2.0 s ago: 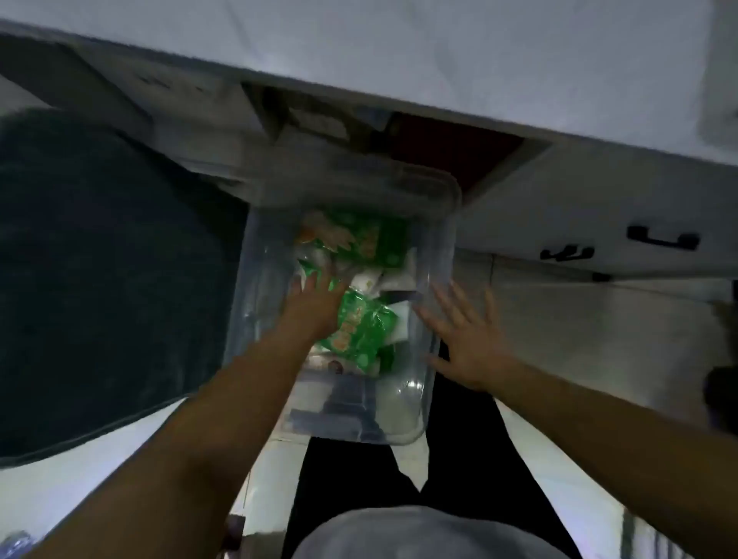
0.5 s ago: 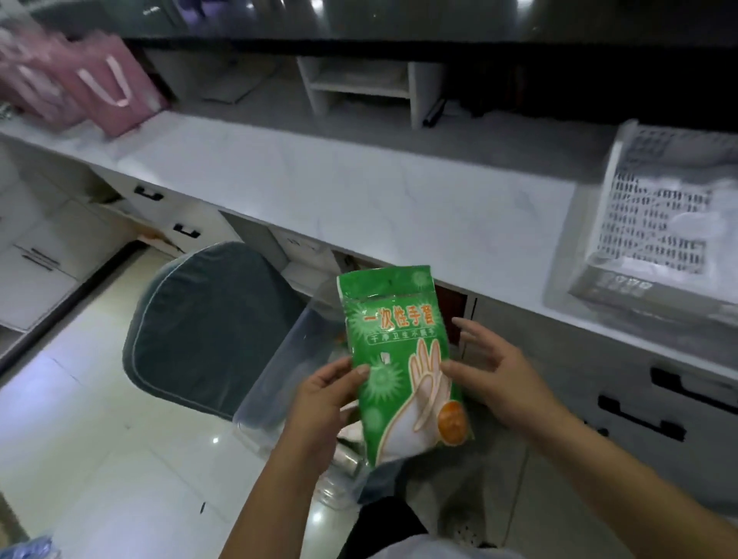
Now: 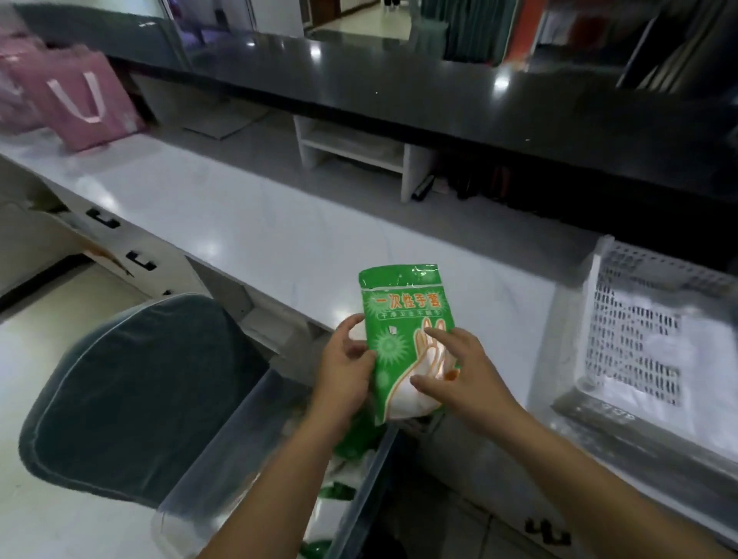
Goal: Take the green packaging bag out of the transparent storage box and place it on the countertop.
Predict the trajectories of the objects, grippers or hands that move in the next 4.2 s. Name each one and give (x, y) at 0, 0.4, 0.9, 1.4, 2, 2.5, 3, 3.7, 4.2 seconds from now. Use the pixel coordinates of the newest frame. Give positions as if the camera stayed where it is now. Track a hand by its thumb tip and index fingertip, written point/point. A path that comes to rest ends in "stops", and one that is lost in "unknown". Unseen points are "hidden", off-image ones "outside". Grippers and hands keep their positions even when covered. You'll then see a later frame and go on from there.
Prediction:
green disposable glove packet: (409, 340) (421, 288) stops
green disposable glove packet: (357, 438) (357, 438) (357, 438) (357, 438) (343, 438) (307, 461) (272, 466) (294, 361) (369, 279)
left hand: (375, 353)/(372, 317) (411, 317)/(399, 287) (352, 335)/(322, 310) (324, 464)/(295, 455) (309, 411)/(302, 420) (291, 428)/(277, 413) (272, 429)/(271, 398) (281, 320)/(274, 283) (378, 289)/(350, 274)
right hand: (414, 380)/(426, 327) (426, 333)/(433, 296) (408, 364)/(398, 319) (406, 498)/(378, 456) (394, 504)/(377, 451) (374, 481)/(357, 442) (292, 380)/(270, 368) (328, 310)/(312, 311) (422, 266)/(416, 256)

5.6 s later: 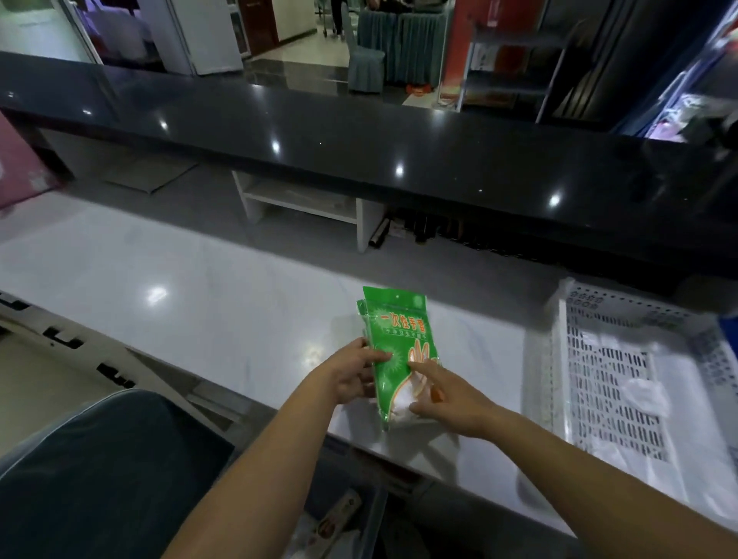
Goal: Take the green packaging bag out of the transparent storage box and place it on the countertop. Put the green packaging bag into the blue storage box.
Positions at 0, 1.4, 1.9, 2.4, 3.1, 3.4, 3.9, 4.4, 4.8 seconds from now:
green disposable glove packet: (364, 313) hidden hidden outside outside outside stops
green disposable glove packet: (400, 355) outside outside outside (724, 366) (733, 358) (722, 355) (715, 346) (715, 346)
left hand: (392, 362)/(390, 352) outside outside outside outside outside outside outside outside
right hand: (410, 404)/(410, 361) outside outside outside outside outside outside outside outside

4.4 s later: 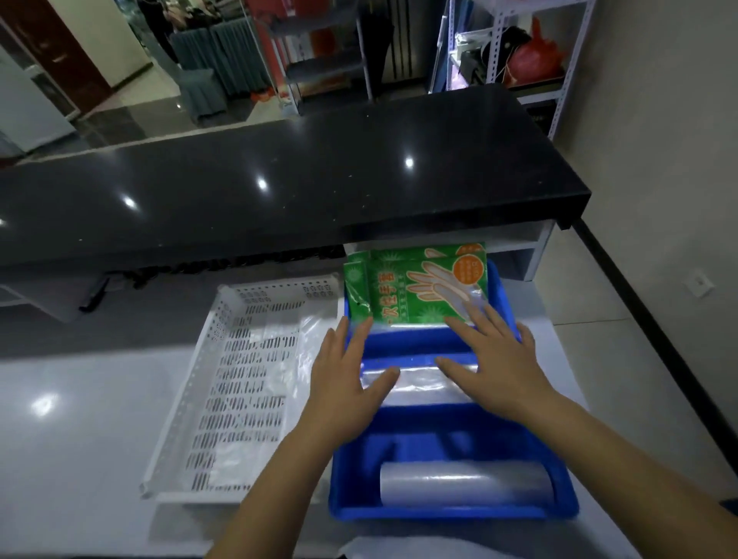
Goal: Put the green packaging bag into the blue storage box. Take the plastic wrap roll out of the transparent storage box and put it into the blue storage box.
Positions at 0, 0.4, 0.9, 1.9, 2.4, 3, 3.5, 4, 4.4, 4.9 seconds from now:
left hand: (394, 364)/(368, 314) outside/(289, 489) outside outside outside outside outside outside outside outside
right hand: (437, 355)/(444, 312) (320, 524)/(315, 454) outside outside outside outside outside outside outside outside

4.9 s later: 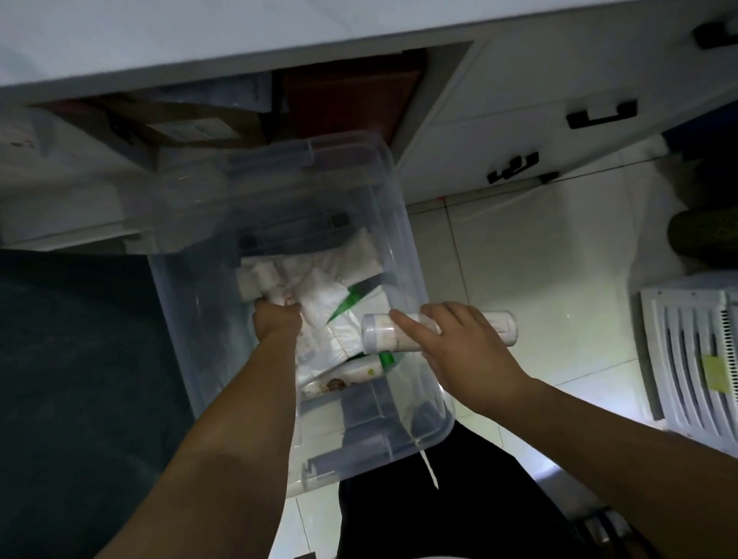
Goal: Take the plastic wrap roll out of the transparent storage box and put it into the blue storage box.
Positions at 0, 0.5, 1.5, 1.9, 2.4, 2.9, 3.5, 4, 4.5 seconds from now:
plastic wrap roll with brown label: (436, 331) (465, 339) outside outside outside outside hidden hidden hidden
plastic wrap roll with brown label: (273, 290) (330, 347) outside outside outside outside outside outside outside
left hand: (301, 303)/(273, 304) (347, 361)/(301, 324) outside outside outside outside outside outside outside
right hand: (435, 351)/(396, 308) (452, 350)/(442, 282) outside outside outside outside outside outside outside

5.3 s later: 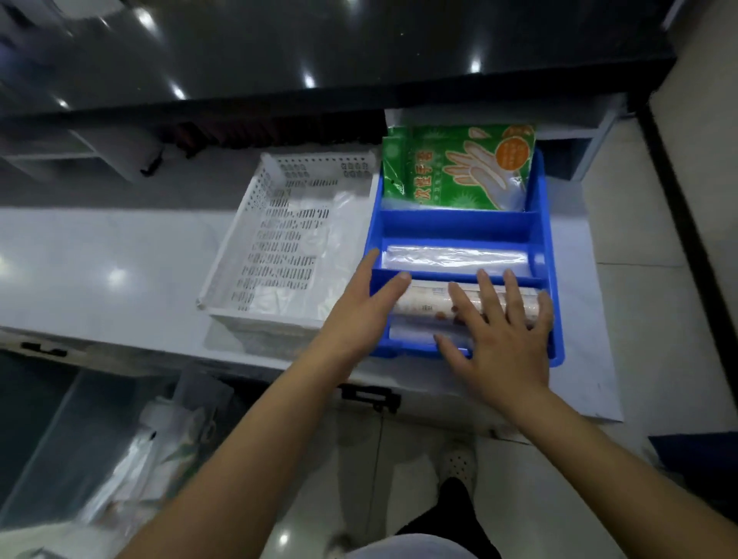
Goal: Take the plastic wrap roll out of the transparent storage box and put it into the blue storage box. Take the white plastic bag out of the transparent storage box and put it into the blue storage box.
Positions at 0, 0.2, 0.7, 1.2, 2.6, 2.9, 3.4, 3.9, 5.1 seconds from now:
folded white plastic bag bundle: hidden hidden (91, 494) (91, 494) (124, 453) (134, 465) (111, 469) (83, 432) (82, 483)
folded white plastic bag bundle: hidden hidden hidden hidden outside outside outside outside (98, 449)
left hand: (405, 269)/(381, 247) (352, 387)/(320, 311) outside outside (130, 470)/(128, 471) (134, 479)/(124, 473) (117, 481)/(118, 471) (96, 454)/(108, 432) (129, 451)/(137, 446)
right hand: (441, 336)/(458, 287) (412, 342)/(434, 285) outside outside/(105, 535) (140, 451)/(152, 430) (139, 452)/(154, 431) (101, 463)/(121, 422) (96, 429)/(99, 426) (100, 485)/(102, 476)

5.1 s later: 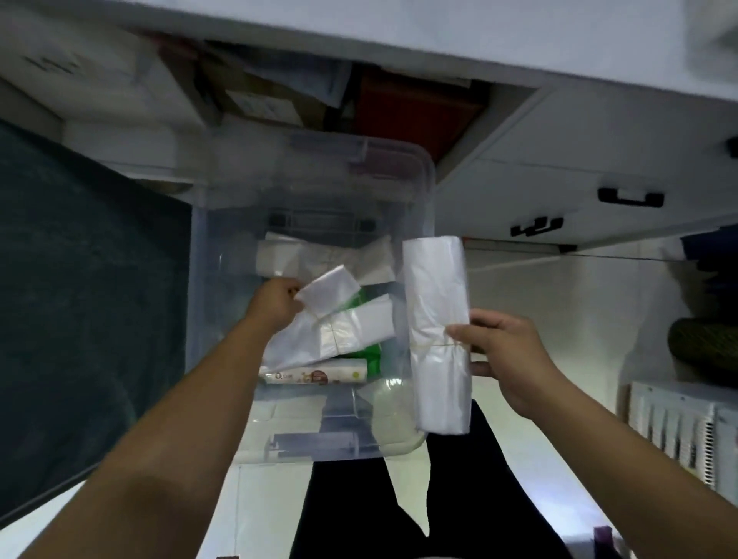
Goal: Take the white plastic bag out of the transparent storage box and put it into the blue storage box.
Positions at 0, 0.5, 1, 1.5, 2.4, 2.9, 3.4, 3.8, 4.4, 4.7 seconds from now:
folded white plastic bag bundle: (438, 334) (655, 261) outside outside outside outside outside outside outside outside
folded white plastic bag bundle: (316, 301) (444, 284) outside outside hidden hidden hidden hidden hidden hidden
left hand: (300, 304)/(305, 298) (380, 280)/(364, 251) (688, 180)/(606, 156) outside outside outside outside outside outside outside
right hand: (448, 333)/(443, 322) (568, 244)/(545, 231) outside/(727, 151) unknown

